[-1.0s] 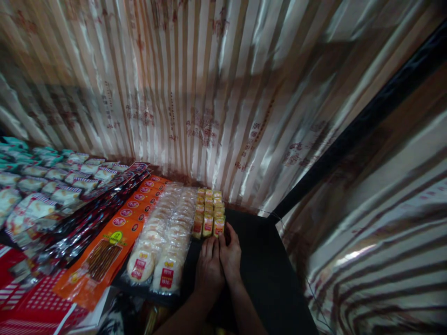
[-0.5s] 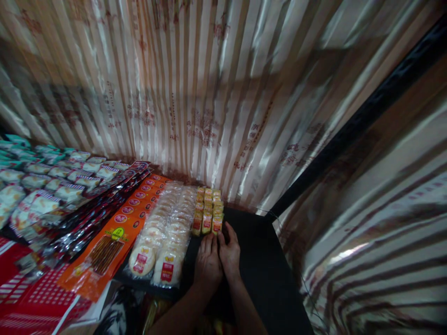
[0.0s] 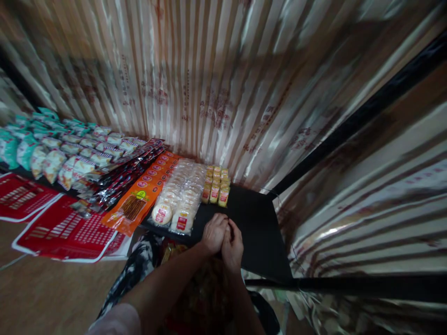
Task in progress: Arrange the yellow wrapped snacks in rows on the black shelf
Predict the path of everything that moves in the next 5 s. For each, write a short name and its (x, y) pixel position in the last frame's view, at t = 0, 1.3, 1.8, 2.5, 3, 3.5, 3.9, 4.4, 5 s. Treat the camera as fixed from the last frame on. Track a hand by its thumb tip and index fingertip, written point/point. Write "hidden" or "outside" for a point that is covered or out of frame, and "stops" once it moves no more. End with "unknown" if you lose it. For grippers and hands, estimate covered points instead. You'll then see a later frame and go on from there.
yellow wrapped snack: hidden hidden hidden (187, 282) (196, 280) (213, 227) (208, 206) (207, 200) (204, 201)
left hand: (228, 228)/(230, 224) (196, 253)/(201, 248) (191, 255)/(195, 255) (184, 273)/(179, 267) (192, 267)/(192, 262) (203, 252)/(209, 241) (210, 230)/(206, 218) (209, 221)/(204, 209) (209, 224)/(207, 213)

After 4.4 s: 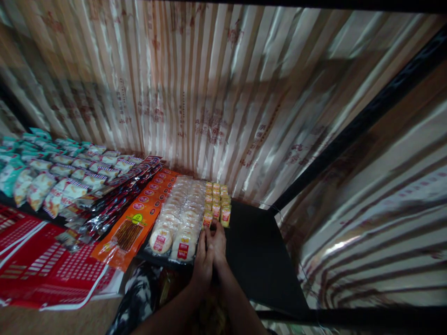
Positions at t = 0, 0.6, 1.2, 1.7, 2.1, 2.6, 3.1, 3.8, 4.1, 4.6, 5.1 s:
yellow wrapped snack: hidden hidden hidden hidden hidden (208, 297) (212, 314) (217, 323) (223, 326) (229, 297) (224, 248)
left hand: (212, 246)/(204, 232) (212, 251)/(209, 236) (202, 330)/(208, 306) (198, 312)/(201, 303) (200, 307)/(203, 301) (194, 308)/(197, 291) (197, 314)/(199, 294) (200, 308)/(206, 301) (207, 313)/(211, 309) (228, 320)/(218, 302) (216, 279)/(220, 263)
right hand: (207, 226)/(209, 220) (211, 234)/(214, 225) (209, 299)/(201, 287) (213, 299)/(208, 289) (212, 297)/(206, 289) (214, 308)/(212, 294) outside/(216, 307) (230, 334)/(224, 320) (242, 330)/(232, 324) (234, 315)/(236, 296) (228, 258)/(228, 249)

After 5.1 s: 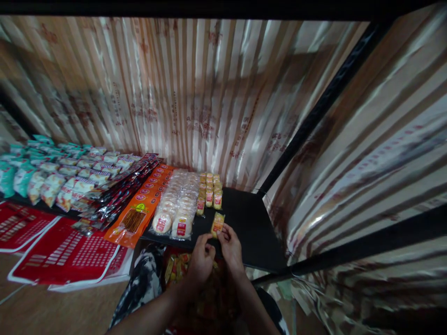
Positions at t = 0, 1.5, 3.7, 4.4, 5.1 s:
yellow wrapped snack: (217, 225) (209, 206) stops
yellow wrapped snack: hidden hidden (197, 282) (205, 268) (220, 241)
left hand: (210, 248)/(213, 236) (208, 231)/(213, 225) (190, 274)/(194, 268) (199, 271)/(193, 268) (207, 254)/(210, 244)
right hand: (220, 231)/(221, 226) (216, 218)/(216, 213) (204, 292)/(198, 267) (209, 277)/(214, 264) (220, 247)/(223, 239)

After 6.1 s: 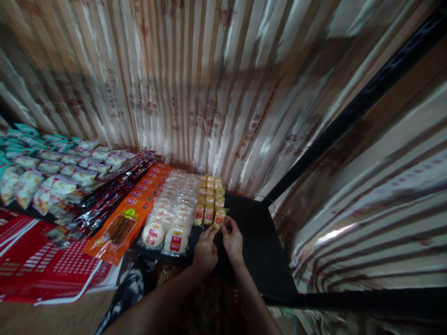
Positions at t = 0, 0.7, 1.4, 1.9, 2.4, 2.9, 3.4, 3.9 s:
yellow wrapped snack: hidden hidden hidden hidden hidden hidden (175, 299) (179, 324)
left hand: (211, 248)/(219, 230) (210, 247)/(215, 228) (209, 248)/(215, 229) (212, 285)/(218, 274) (169, 298)/(173, 286) (170, 291)/(173, 276) (169, 306)/(173, 292) (168, 316)/(173, 301)
right hand: (223, 223)/(224, 217) (221, 221)/(223, 215) (220, 222)/(225, 212) (217, 272)/(213, 257) (185, 306)/(181, 290) (179, 305)/(171, 291) (188, 309)/(183, 288) outside/(180, 321)

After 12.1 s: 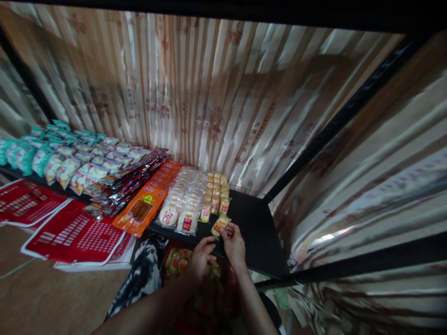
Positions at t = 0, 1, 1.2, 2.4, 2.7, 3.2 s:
yellow wrapped snack: (221, 225) (215, 214) stops
left hand: (213, 246)/(215, 240) (215, 230)/(216, 221) (216, 230)/(217, 222) (187, 279)/(192, 273) (186, 287)/(191, 276) (185, 286)/(193, 278)
right hand: (223, 228)/(226, 225) (217, 221)/(216, 219) (218, 221)/(220, 212) (198, 279)/(192, 268) (195, 293)/(188, 275) (196, 292)/(190, 275)

